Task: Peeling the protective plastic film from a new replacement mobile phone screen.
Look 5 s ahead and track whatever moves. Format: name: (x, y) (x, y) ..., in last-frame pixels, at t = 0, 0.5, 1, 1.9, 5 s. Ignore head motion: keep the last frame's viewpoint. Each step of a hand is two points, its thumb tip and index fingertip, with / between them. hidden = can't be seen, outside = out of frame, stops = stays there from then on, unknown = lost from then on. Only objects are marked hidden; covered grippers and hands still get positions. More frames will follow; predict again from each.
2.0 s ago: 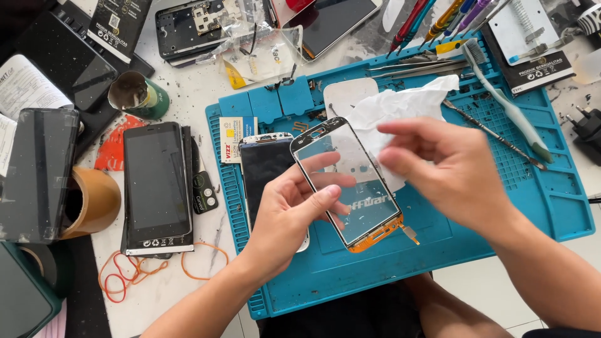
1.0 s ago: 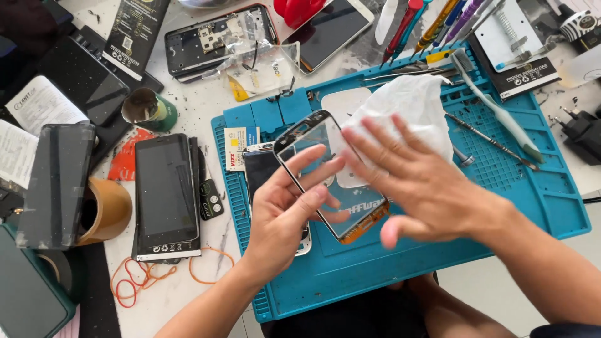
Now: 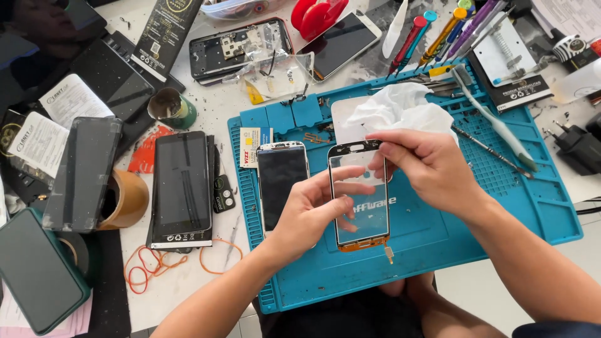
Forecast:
clear replacement touchscreen with black border and orange flex cable: (359, 195) (362, 198) (359, 200) (345, 172) (377, 178)
smartphone in dark green case: (39, 271) (39, 271) (39, 271) (39, 271) outside
left hand: (354, 202)/(366, 169) (355, 205)/(370, 171) (351, 202)/(361, 170) (341, 183)/(335, 143) outside
right hand: (385, 147)/(370, 137) (368, 151)/(367, 149) (402, 142)/(388, 141) (372, 256)/(350, 182) (413, 182)/(388, 169)

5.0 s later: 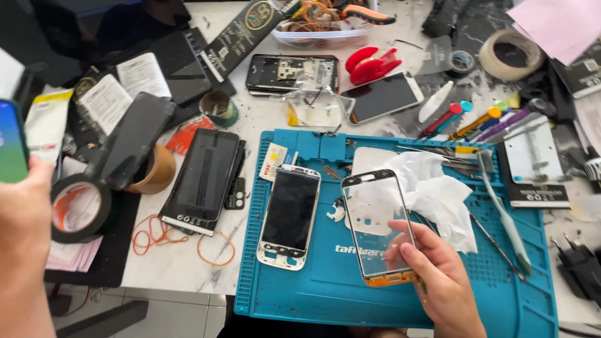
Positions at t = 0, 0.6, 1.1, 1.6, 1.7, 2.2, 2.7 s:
clear replacement touchscreen with black border and orange flex cable: (377, 227) (388, 224) (405, 207) (395, 214) (397, 217) (403, 223) (377, 225)
smartphone in dark green case: (9, 143) (55, 210) (88, 187) stops
left hand: (33, 152)/(23, 177) (83, 198)/outside unknown
right hand: (408, 243)/(390, 223) (414, 238)/(399, 220) (418, 231)/(413, 220) (404, 249)/(407, 218) (408, 252)/(422, 212) (459, 233)/(456, 206) (414, 197)/(421, 195)

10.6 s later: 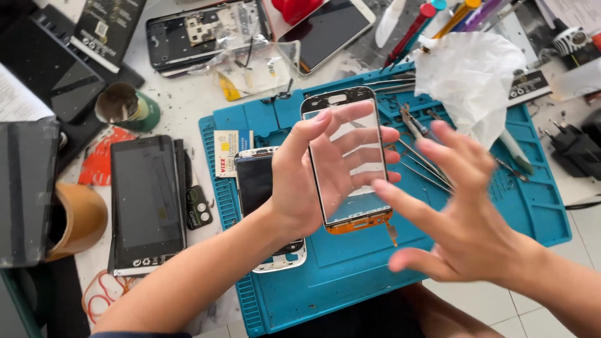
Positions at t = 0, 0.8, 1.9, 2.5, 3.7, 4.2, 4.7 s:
clear replacement touchscreen with black border and orange flex cable: (347, 160) (347, 156) (406, 161) (408, 164) (407, 175) (402, 183) (404, 193)
left hand: (325, 116)/(376, 109) (339, 135)/(371, 117) (402, 174)/(414, 133) (411, 185)/(419, 143) (400, 200)/(422, 154) (392, 174)/(392, 165) (397, 184)/(398, 174)
right hand: (401, 272)/(378, 193) (341, 204)/(363, 189) (404, 176)/(432, 128) (403, 176)/(419, 135) (426, 160)/(421, 156) (453, 154)/(433, 132) (394, 165)/(396, 143)

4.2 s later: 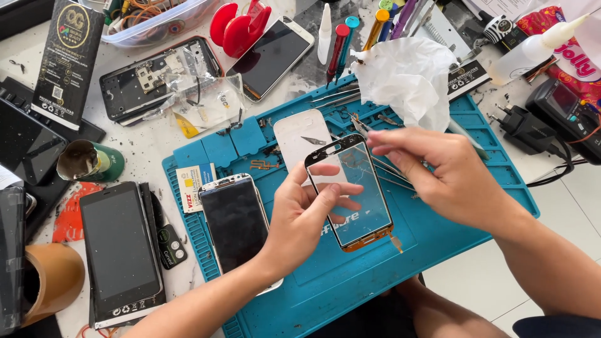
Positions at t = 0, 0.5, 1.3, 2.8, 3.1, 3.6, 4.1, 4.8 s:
clear replacement touchscreen with black border and orange flex cable: (349, 192) (353, 202) (351, 210) (358, 217) (357, 219) (357, 220) (357, 221) (362, 223)
left hand: (338, 185)/(339, 176) (344, 195)/(346, 183) (341, 198)/(349, 175) (346, 198)/(345, 177) (345, 198)/(351, 172) (348, 203)/(354, 182) (346, 201)/(352, 178) (353, 205)/(357, 184)
right hand: (390, 157)/(368, 139) (339, 177)/(338, 155) (353, 179)/(340, 153) (354, 176)/(328, 154) (342, 156)/(341, 165) (347, 167)/(345, 163) (351, 173)/(336, 160) (347, 163)/(344, 167)

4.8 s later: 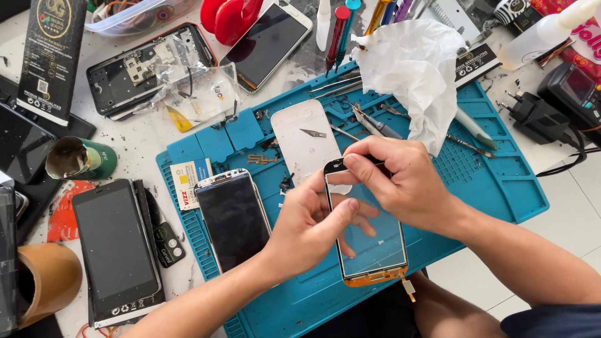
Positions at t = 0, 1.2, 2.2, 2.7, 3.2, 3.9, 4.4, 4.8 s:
clear replacement touchscreen with black border and orange flex cable: (365, 221) (359, 216) (349, 210) (318, 224) (320, 231) (325, 239) (330, 243) (326, 238)
left hand: (357, 202)/(361, 180) (351, 194)/(358, 173) (337, 196)/(343, 173) (313, 246)/(310, 175) (316, 252)/(308, 186) (323, 263)/(307, 194) (328, 266)/(313, 198) (327, 264)/(308, 193)
right hand: (350, 158)/(346, 162) (353, 164)/(340, 156) (390, 118)/(378, 120) (379, 187)/(360, 142) (365, 240)/(324, 147) (366, 254)/(336, 154) (364, 327)/(314, 254) (360, 313)/(309, 241)

